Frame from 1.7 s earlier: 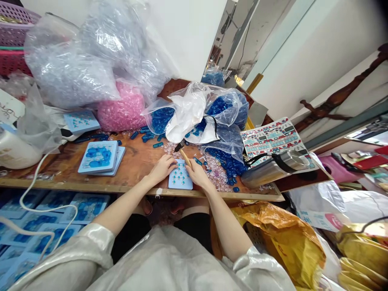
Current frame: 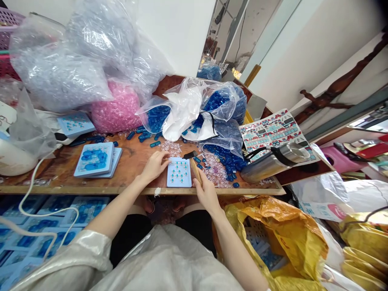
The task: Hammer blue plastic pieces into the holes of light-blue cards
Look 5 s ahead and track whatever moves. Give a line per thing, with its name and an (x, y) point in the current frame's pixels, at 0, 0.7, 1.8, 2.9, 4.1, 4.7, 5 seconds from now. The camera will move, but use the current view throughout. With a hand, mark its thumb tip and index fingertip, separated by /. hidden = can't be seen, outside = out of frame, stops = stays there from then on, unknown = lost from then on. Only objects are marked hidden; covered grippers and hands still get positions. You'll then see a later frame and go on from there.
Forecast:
wooden-handled hammer: (197, 175) (199, 171) (195, 175) (204, 174) (205, 177) (203, 177) (206, 174)
left hand: (170, 161)/(171, 156) (167, 156)/(169, 151) (183, 166)/(184, 153) (186, 165)/(187, 157) (185, 165)/(186, 161) (187, 169)/(187, 163) (184, 164)/(182, 160)
right hand: (196, 180)/(195, 167) (198, 177)/(198, 164) (196, 180)/(193, 168) (203, 180)/(203, 167) (203, 183)/(203, 171) (202, 184)/(201, 170) (205, 180)/(205, 167)

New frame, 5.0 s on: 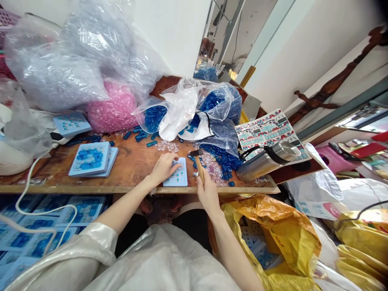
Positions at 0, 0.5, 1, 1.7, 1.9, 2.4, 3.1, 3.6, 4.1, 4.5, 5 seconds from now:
wooden-handled hammer: (201, 172) (200, 177) (196, 180) (190, 182) (189, 183) (195, 183) (193, 183) (186, 187) (190, 182) (193, 185) (192, 185)
left hand: (179, 164)/(177, 159) (159, 157)/(159, 157) (158, 160)/(159, 157) (179, 174)/(175, 169) (179, 175)/(176, 169) (161, 156)/(163, 156) (170, 176)/(168, 174) (171, 176)/(167, 175) (166, 169)/(163, 168) (159, 151)/(162, 151) (159, 158)/(160, 154)
right hand: (199, 179)/(200, 166) (198, 182)/(199, 172) (195, 185)/(196, 173) (191, 188)/(188, 174) (191, 190)/(188, 176) (195, 189)/(194, 176) (193, 191)/(192, 178) (187, 194)/(184, 180) (190, 190)/(189, 175) (192, 192)/(191, 180) (192, 193)/(190, 180)

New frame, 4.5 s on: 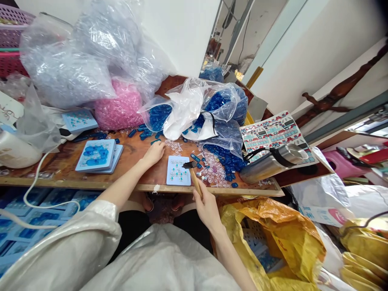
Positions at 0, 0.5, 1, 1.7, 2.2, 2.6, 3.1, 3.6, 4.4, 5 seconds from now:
wooden-handled hammer: (197, 184) (196, 185) (198, 184) (202, 185) (199, 186) (191, 192) (213, 187) (213, 181) (212, 182) (209, 180)
left hand: (164, 149)/(166, 150) (164, 156)/(165, 152) (177, 176)/(178, 165) (163, 152)/(165, 149) (172, 180)/(177, 169) (172, 181)/(171, 162) (178, 175)/(177, 159) (194, 163)/(198, 159) (177, 164)/(177, 162) (176, 165)/(177, 165)
right hand: (196, 192)/(195, 179) (195, 192)/(194, 179) (196, 192)/(195, 179) (201, 192)/(201, 179) (198, 194)/(197, 180) (191, 200)/(187, 185) (208, 187)/(209, 177) (210, 179)/(208, 174) (208, 180)/(207, 174) (204, 181)/(204, 170)

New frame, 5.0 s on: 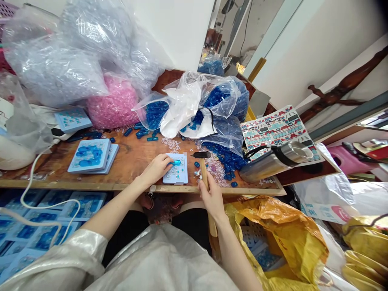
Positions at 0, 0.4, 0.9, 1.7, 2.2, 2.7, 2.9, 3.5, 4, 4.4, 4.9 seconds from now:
wooden-handled hammer: (206, 180) (190, 175) (201, 178) (196, 176) (190, 177) (194, 177) (199, 182) (203, 185) (193, 192) (196, 191) (201, 190)
blue oblong plastic piece: (152, 139) (152, 139) (152, 139) (152, 139) (152, 139) (151, 139) (156, 144) (179, 176) stops
left hand: (172, 165)/(173, 164) (170, 163)/(172, 162) (182, 163)/(185, 163) (174, 160)/(168, 161) (172, 160)/(167, 160) (150, 143)/(152, 140) (154, 147)/(156, 144) (176, 179)/(177, 178) (174, 179)/(174, 180) (173, 179)/(175, 179) (164, 161)/(167, 160)
right hand: (201, 181)/(201, 169) (189, 181)/(188, 168) (198, 184)/(199, 173) (194, 182)/(193, 168) (189, 183)/(186, 169) (192, 183)/(190, 169) (197, 187)/(198, 175) (200, 191)/(200, 177) (193, 200)/(190, 184) (195, 199)/(194, 184) (198, 194)/(198, 181)

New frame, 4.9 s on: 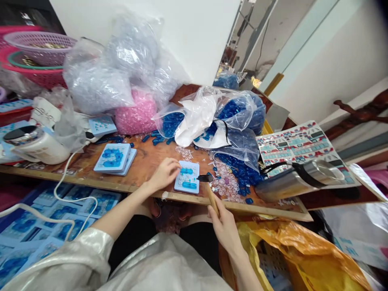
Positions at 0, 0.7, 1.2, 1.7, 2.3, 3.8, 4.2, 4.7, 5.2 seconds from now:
wooden-handled hammer: (213, 200) (227, 193) (225, 192) (225, 193) (213, 191) (203, 190) (202, 191) (218, 189) (224, 189)
small blue plastic piece: hidden hidden hidden (191, 157) (184, 175) stops
left hand: (178, 168)/(180, 167) (218, 158)/(224, 159) (220, 157)/(222, 159) (193, 158)/(191, 155) (183, 173)/(183, 174) (186, 172)/(180, 174) (187, 172)/(180, 174) (188, 162)/(185, 163) unknown
right hand: (210, 204)/(209, 191) (223, 190)/(223, 183) (222, 190)/(222, 184) (222, 189)/(221, 182) (208, 193)/(207, 183) (201, 194)/(199, 182) (200, 195)/(199, 183) (214, 191)/(214, 180) (222, 186)/(218, 184)

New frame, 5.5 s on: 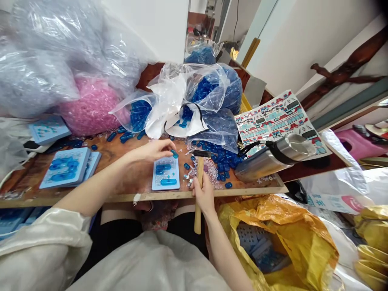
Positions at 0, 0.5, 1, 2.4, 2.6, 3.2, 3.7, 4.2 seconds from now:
wooden-handled hammer: (199, 179) (199, 184) (188, 194) (189, 190) (182, 190) (191, 189) (182, 187) (183, 187)
light-blue card: (166, 173) (166, 173) (166, 173) (166, 173) (166, 173) (155, 175) (81, 177) (81, 177)
light-blue card: (50, 129) (50, 129) (50, 129) (50, 129) (50, 129) (50, 129) (47, 130) (136, 160)
small blue plastic piece: (175, 154) (174, 171) (172, 171) (171, 172) hidden hidden hidden hidden
left hand: (173, 153)/(178, 150) (173, 172)/(178, 172) (172, 172)/(174, 174) (167, 177)/(168, 177) (167, 177)/(167, 176) (172, 191)/(171, 171) (65, 138)/(63, 127) (117, 172)/(127, 160)
right hand: (196, 178)/(194, 173) (193, 183)/(193, 174) (186, 201)/(187, 186) (187, 199)/(187, 183) (182, 200)/(181, 184) (183, 187)/(186, 186) (174, 185)/(177, 183) (176, 184)/(177, 179)

